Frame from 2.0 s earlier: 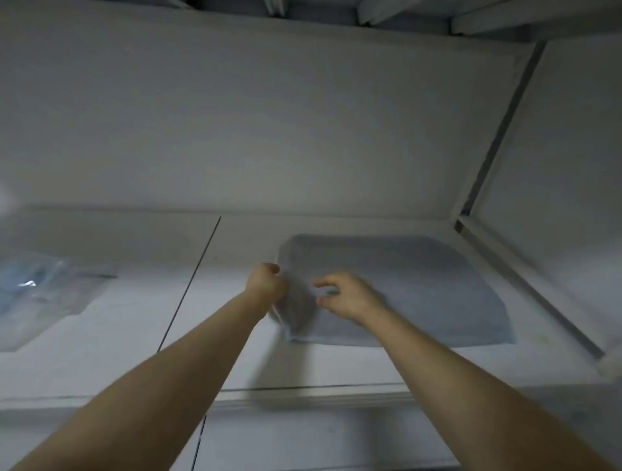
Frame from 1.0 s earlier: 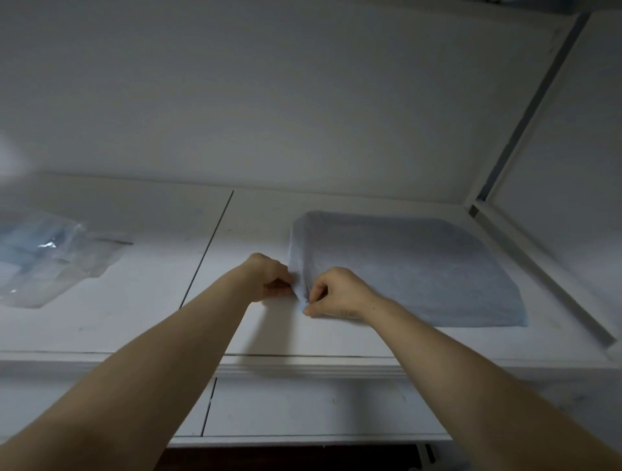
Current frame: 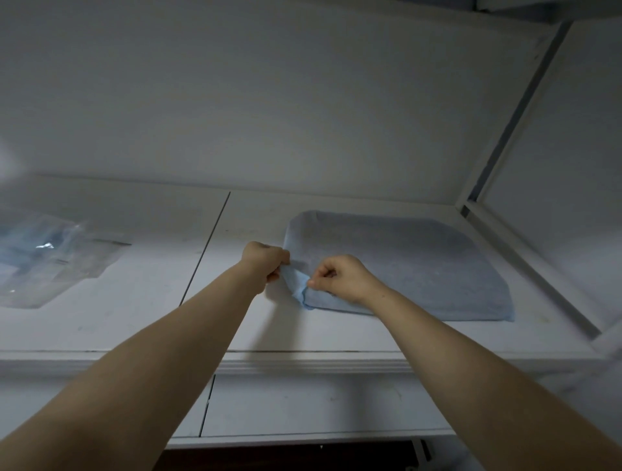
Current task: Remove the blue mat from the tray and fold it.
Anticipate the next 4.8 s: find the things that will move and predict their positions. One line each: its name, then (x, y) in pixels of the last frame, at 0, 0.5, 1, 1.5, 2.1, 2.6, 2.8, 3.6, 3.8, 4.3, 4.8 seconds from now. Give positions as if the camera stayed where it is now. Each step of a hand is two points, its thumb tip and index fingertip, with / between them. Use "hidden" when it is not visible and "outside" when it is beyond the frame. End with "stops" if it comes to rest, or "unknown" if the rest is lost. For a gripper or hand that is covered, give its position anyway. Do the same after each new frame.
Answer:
light blue absorbent mat: (392, 262) (394, 261) (391, 262) (393, 262) (394, 260) (388, 258) (388, 252) (399, 252) (402, 249) (403, 248) (395, 246)
left hand: (289, 260)/(286, 259) (293, 270)/(290, 269) (287, 255)/(287, 254) (287, 257)/(287, 246) (323, 263)/(333, 249) (322, 285)/(328, 275) (371, 307)/(380, 268) (421, 314)/(422, 278) (414, 286)/(421, 271) (441, 303)/(437, 274) (442, 279)/(436, 283)
right hand: (308, 282)/(315, 285) (320, 265)/(325, 270) (293, 323)/(304, 275) (311, 273)/(310, 278) (335, 266)/(339, 261) (367, 296)/(362, 288) (377, 292)/(372, 276) (429, 295)/(423, 286) (413, 311)/(431, 288) (455, 288)/(447, 280) (477, 311)/(494, 300)

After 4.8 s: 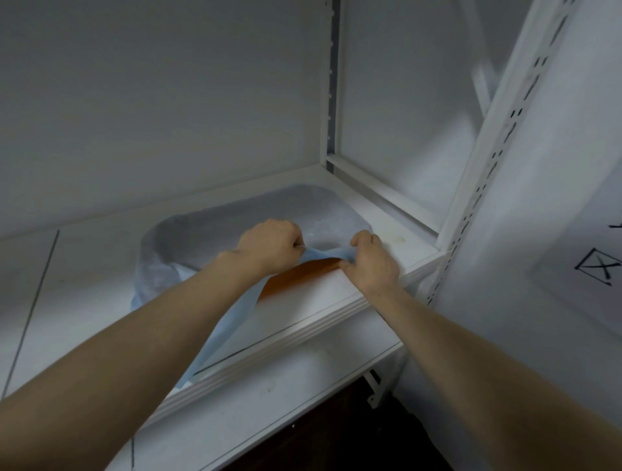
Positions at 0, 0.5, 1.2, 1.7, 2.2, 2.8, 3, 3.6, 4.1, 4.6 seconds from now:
light blue absorbent mat: (249, 228) (253, 226) (257, 241) (263, 240) (262, 240) (266, 237) (273, 246) (290, 248) (283, 253) (273, 260)
left hand: (298, 244)/(296, 250) (301, 261)/(295, 261) (361, 262)/(358, 212) (345, 243)/(349, 240) (373, 262)/(365, 267) (336, 238)/(340, 233) (326, 225)/(331, 221) (332, 196)/(338, 190) (306, 197)/(311, 192) (283, 190)/(282, 182)
right hand: (344, 258)/(354, 242) (368, 245)/(371, 248) (355, 257)/(363, 222) (396, 239)/(389, 238) (417, 233)/(416, 237) (383, 213)/(374, 212) (376, 212)/(373, 214) (374, 186)/(375, 193) (359, 191)/(343, 177) (344, 175)/(339, 175)

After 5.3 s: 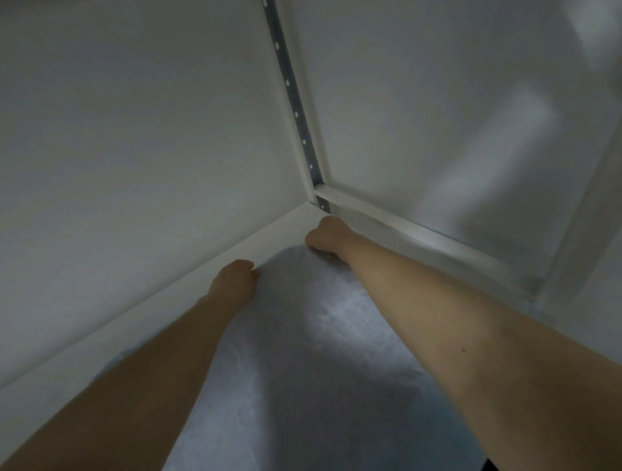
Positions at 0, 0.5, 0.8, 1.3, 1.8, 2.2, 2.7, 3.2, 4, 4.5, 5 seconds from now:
light blue absorbent mat: (270, 379) (277, 388) (277, 391) (281, 388) (282, 382) (276, 372) (272, 370) (271, 381) (257, 398) (244, 406) (246, 409)
left hand: (254, 267)/(249, 272) (251, 264)/(248, 266) (242, 258)/(242, 282) (272, 272)/(258, 255) (286, 260)/(275, 252) (260, 249)/(273, 231) (263, 249)/(247, 250) (243, 252)/(242, 261) (131, 304)/(143, 298) (118, 341)/(125, 349) (107, 339)/(101, 350)
right hand: (317, 236)/(321, 237) (310, 246)/(315, 242) (292, 223)/(295, 238) (315, 261)/(322, 237) (309, 238)/(308, 237) (293, 234)/(284, 210) (324, 204)/(314, 201) (267, 223)/(260, 228) (162, 296)/(157, 278) (161, 287)/(157, 288) (164, 282)/(171, 281)

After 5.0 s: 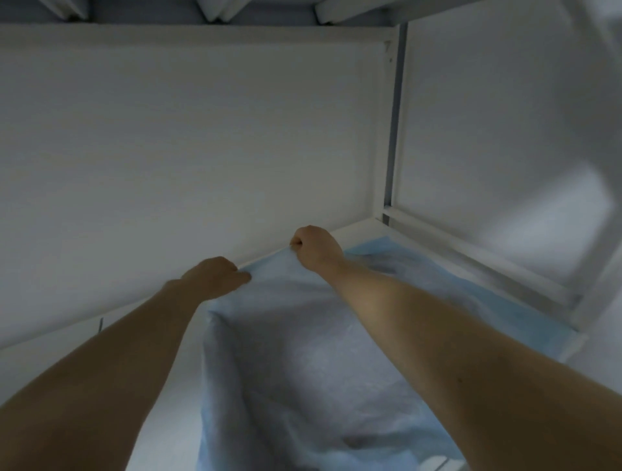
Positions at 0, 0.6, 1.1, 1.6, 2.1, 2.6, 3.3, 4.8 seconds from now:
light blue absorbent mat: (344, 352) (345, 352) (346, 347) (357, 360) (362, 356) (341, 351) (353, 351) (354, 356)
left hand: (245, 276)/(234, 285) (205, 297)/(197, 293) (165, 297)/(179, 289) (200, 356)/(193, 375) (267, 305)/(259, 303) (361, 262)/(331, 257) (375, 239)/(370, 244) (393, 258)/(383, 254)
right hand: (299, 242)/(296, 245) (309, 251)/(305, 256) (324, 261)/(313, 258) (329, 312)/(324, 311) (356, 265)/(346, 262) (407, 253)/(414, 259) (389, 253)/(385, 227) (401, 227)/(406, 242)

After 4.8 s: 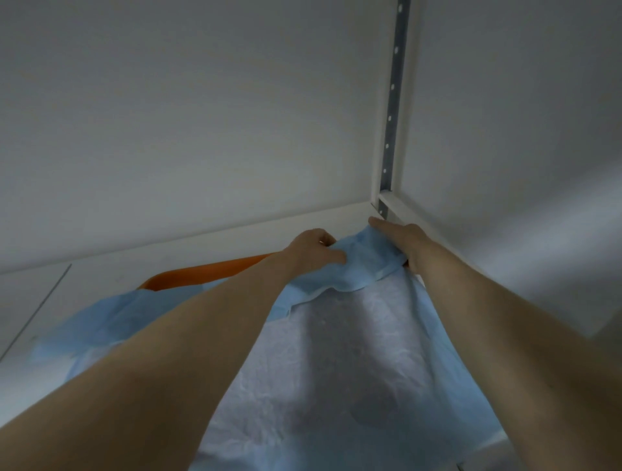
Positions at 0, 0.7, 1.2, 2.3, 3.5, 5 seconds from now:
light blue absorbent mat: (272, 354) (271, 351) (268, 355) (271, 344) (246, 349) (246, 398)
left hand: (342, 255)/(337, 248) (331, 277)/(332, 262) (291, 284)/(294, 281) (109, 290)/(108, 291) (90, 288)/(89, 294) outside/(117, 458)
right hand: (369, 219)/(383, 237) (413, 224)/(410, 217) (346, 280)/(343, 289) (180, 287)/(180, 283) (173, 273)/(175, 268) (140, 466)/(153, 454)

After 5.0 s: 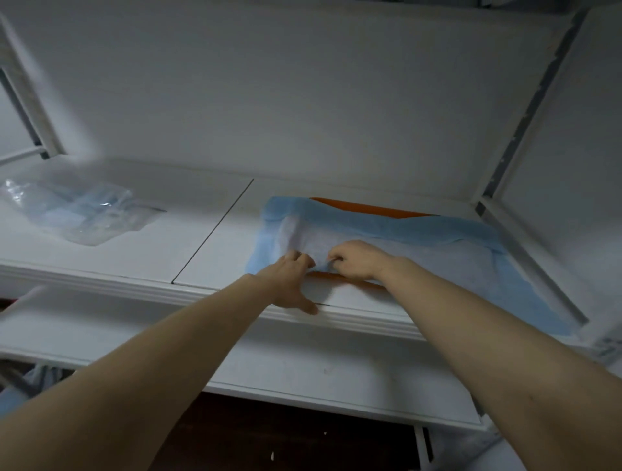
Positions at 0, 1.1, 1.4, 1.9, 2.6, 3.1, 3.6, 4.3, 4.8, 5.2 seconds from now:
light blue absorbent mat: (392, 253) (372, 236) (367, 238) (366, 241) (372, 237) (377, 232) (374, 225) (375, 235) stops
left hand: (317, 309)/(311, 263) (266, 207)/(263, 219) (263, 228)/(265, 223) (238, 220)/(233, 217) (404, 268)/(413, 242) (438, 239)/(424, 249) (439, 233)/(432, 240) (437, 242)/(434, 232) (444, 285)/(442, 254) (451, 281)/(435, 254)
right hand: (331, 263)/(329, 267) (377, 230)/(380, 227) (372, 229)/(375, 231) (377, 226)/(371, 222) (437, 283)/(450, 259) (479, 285)/(491, 253) (513, 235)/(515, 243) (518, 248)/(523, 245) (497, 278)/(479, 251) (490, 263)/(483, 242)

